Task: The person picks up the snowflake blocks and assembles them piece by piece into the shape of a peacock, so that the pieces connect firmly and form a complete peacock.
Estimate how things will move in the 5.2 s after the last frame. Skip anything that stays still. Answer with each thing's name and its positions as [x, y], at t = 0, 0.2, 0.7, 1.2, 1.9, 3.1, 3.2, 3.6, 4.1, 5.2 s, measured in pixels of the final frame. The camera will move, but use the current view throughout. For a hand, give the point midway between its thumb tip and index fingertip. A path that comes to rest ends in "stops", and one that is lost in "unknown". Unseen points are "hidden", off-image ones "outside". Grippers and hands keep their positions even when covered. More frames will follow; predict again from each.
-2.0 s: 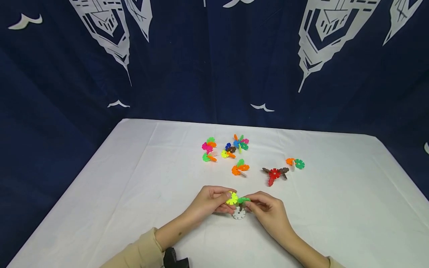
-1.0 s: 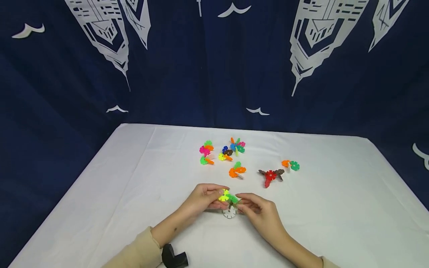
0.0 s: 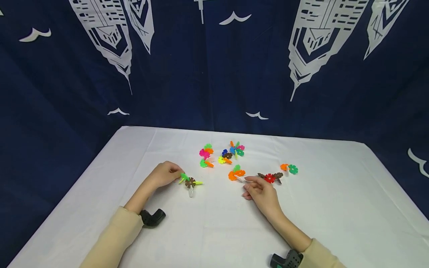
blue snowflake hub with five colored spokes: [236, 150] [236, 150] [236, 150] [238, 151] [207, 162] [211, 215] [210, 215] [211, 215] [212, 217] [210, 223]
orange snowflake cluster with green, orange and white pieces: [236, 174] [236, 174] [236, 174] [236, 174] [236, 174] [234, 206] [234, 205] [232, 206] [232, 210] [231, 216]
left hand: [188, 172] [193, 159] [230, 146] [236, 150] [211, 158] [214, 212] [214, 212] [214, 211] [215, 213] [215, 218]
right hand: [249, 184] [249, 183] [249, 185] [248, 185] [254, 172] [247, 206] [246, 205] [243, 207] [240, 212] [239, 217]

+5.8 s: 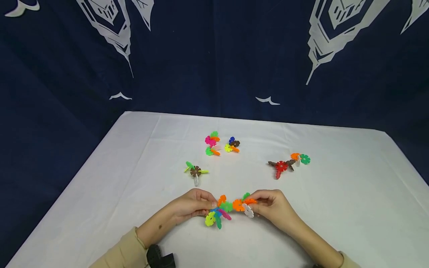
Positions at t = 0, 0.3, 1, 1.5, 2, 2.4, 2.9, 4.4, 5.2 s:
blue snowflake hub with five colored spokes: [217, 212] [218, 213] [217, 219] [216, 200] [216, 193] [217, 191] [218, 194] [219, 202] [221, 201]
orange snowflake cluster with green, orange and white pieces: [242, 205] [242, 207] [240, 213] [231, 183] [226, 175] [223, 172] [227, 175] [231, 184] [228, 179]
yellow snowflake cluster with blue, brown and orange pieces: [232, 145] [232, 145] [232, 145] [232, 145] [233, 150] [253, 178] [242, 188] [239, 198] [238, 192]
left hand: [222, 206] [223, 208] [223, 212] [219, 196] [217, 193] [217, 191] [219, 194] [221, 199] [221, 199]
right hand: [251, 205] [249, 208] [246, 213] [249, 162] [242, 149] [261, 178] [252, 190] [248, 197] [262, 183]

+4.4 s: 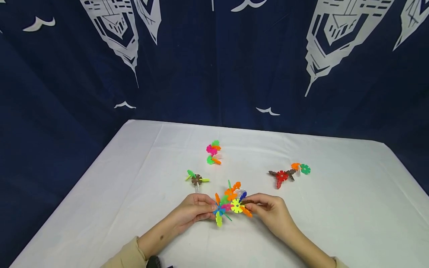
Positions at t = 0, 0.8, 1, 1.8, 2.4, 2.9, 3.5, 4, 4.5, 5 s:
blue snowflake hub with five colored spokes: [220, 209] [222, 209] [222, 206] [223, 211] [219, 199] [221, 199] [223, 202] [222, 206] stops
orange snowflake cluster with green, orange and white pieces: [232, 191] [229, 186] [226, 183] [226, 187] [215, 176] [217, 177] [221, 180] [221, 182] [221, 183] [223, 187]
yellow snowflake cluster with blue, brown and orange pieces: [239, 205] [239, 200] [237, 193] [239, 197] [230, 180] [232, 179] [235, 185] [235, 188] [236, 190] [236, 192]
green snowflake cluster with pink, white and orange pieces: [213, 159] [213, 159] [213, 159] [212, 160] [248, 168] [247, 196] [244, 202] [243, 205] stops
right hand: [248, 205] [263, 190] [302, 166] [226, 154] [258, 169] [260, 198] [256, 203] [254, 209] stops

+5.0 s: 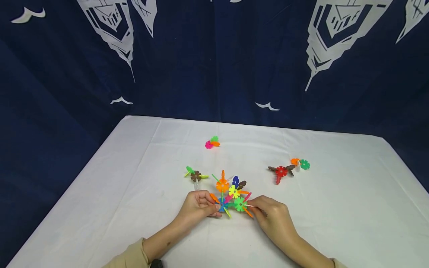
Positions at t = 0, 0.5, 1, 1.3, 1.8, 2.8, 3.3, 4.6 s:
blue snowflake hub with five colored spokes: [223, 205] [221, 199] [223, 200] [223, 200] [225, 202] [223, 195] stops
orange snowflake cluster with green, orange and white pieces: [223, 184] [219, 178] [219, 180] [220, 182] [224, 184] [214, 174] [215, 174] [210, 174]
yellow snowflake cluster with blue, brown and orange pieces: [236, 189] [234, 183] [235, 183] [237, 185] [239, 187] [230, 176] [231, 176] [226, 174]
green snowflake cluster with pink, white and orange pieces: [241, 204] [242, 199] [243, 198] [244, 197] [244, 200] [241, 188] [241, 188] [239, 184]
orange snowflake cluster with teal and white pieces: [300, 164] [300, 164] [300, 164] [300, 164] [300, 164] [300, 164] [300, 163] [247, 203]
left hand: [223, 206] [222, 202] [223, 201] [222, 203] [224, 204] [225, 197] stops
right hand: [254, 208] [252, 203] [251, 200] [250, 197] [247, 200] unknown

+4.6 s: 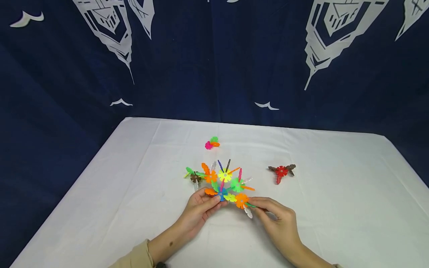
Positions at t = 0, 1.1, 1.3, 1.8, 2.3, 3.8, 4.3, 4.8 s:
blue snowflake hub with five colored spokes: [222, 194] [210, 181] [188, 161] [200, 178] [216, 204] [219, 223] stops
orange snowflake cluster with green, orange and white pieces: [210, 174] [200, 159] [176, 141] [211, 157] [235, 193] [241, 214] [243, 223] [242, 222]
yellow snowflake cluster with blue, brown and orange pieces: [225, 174] [216, 161] [193, 142] [219, 174] [236, 211] [236, 235] [238, 242] [237, 240]
green snowflake cluster with pink, white and orange pieces: [238, 185] [228, 174] [205, 153] [215, 190] [225, 224] [222, 245] [223, 250] [222, 249]
orange snowflake cluster with teal and white pieces: [245, 203] [231, 193] [209, 172] [201, 203] [206, 228] [203, 244] stops
pink snowflake cluster with green and orange pieces: [212, 143] [212, 143] [212, 143] [210, 144] [227, 162] [230, 197] [233, 203] [232, 202]
left hand: [224, 196] [211, 181] [192, 166] [202, 175] [220, 200] [224, 215] [226, 222] [226, 219]
right hand: [255, 207] [246, 196] [242, 163] [221, 145] [236, 162] [242, 195] [244, 205] [243, 204]

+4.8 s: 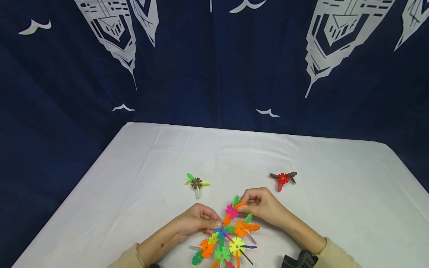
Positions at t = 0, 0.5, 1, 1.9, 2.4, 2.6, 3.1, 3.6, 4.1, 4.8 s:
blue snowflake hub with five colored spokes: [221, 232] [221, 233] [222, 230] [223, 233] [225, 240] [226, 241] [228, 242] [225, 226] [222, 232] [221, 232]
orange snowflake cluster with green, orange and white pieces: [243, 229] [243, 229] [243, 225] [245, 232] [247, 241] [248, 241] [250, 243] [246, 228] [243, 228] [241, 228]
yellow snowflake cluster with blue, brown and orange pieces: [238, 247] [237, 249] [239, 246] [237, 251] [240, 261] [242, 261] [242, 264] [240, 245] stops
green snowflake cluster with pink, white and orange pieces: [223, 256] [222, 257] [224, 255] [222, 257] [224, 264] [225, 265] outside [224, 251] [225, 255] [222, 255]
pink snowflake cluster with green and orange pieces: [233, 208] [233, 210] [234, 205] [239, 211] [241, 215] [241, 215] [242, 217] [240, 207] [235, 209] [235, 209]
left hand: [227, 225] [227, 225] [227, 224] [227, 227] [231, 232] [232, 233] [233, 234] [233, 219] stops
right hand: [244, 211] [243, 212] [244, 206] [250, 211] [250, 215] [250, 215] [251, 216] [248, 206] [244, 207] [237, 204]

